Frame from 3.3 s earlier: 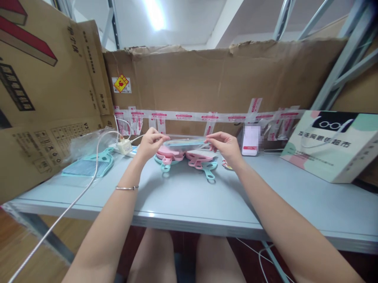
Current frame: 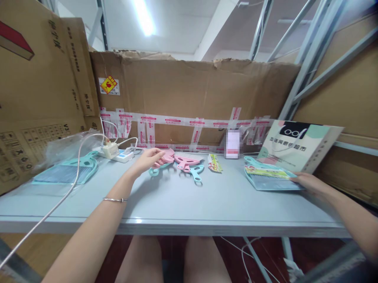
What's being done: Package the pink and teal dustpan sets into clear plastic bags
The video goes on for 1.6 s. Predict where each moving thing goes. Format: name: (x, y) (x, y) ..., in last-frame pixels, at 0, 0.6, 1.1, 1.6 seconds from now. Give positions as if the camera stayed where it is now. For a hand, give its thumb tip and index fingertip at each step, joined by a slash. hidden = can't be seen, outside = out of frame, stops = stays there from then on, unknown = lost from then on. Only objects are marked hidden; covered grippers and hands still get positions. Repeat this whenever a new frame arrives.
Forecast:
pink dustpan: (165, 156) (165, 156) (161, 156) (159, 147)
left hand: (167, 152)/(165, 156) (162, 152)/(164, 152) (166, 164)/(163, 161) (152, 145)/(146, 146)
right hand: (288, 173)/(289, 177) (246, 157)/(247, 152) (200, 164)/(195, 164) (201, 153)/(199, 154)

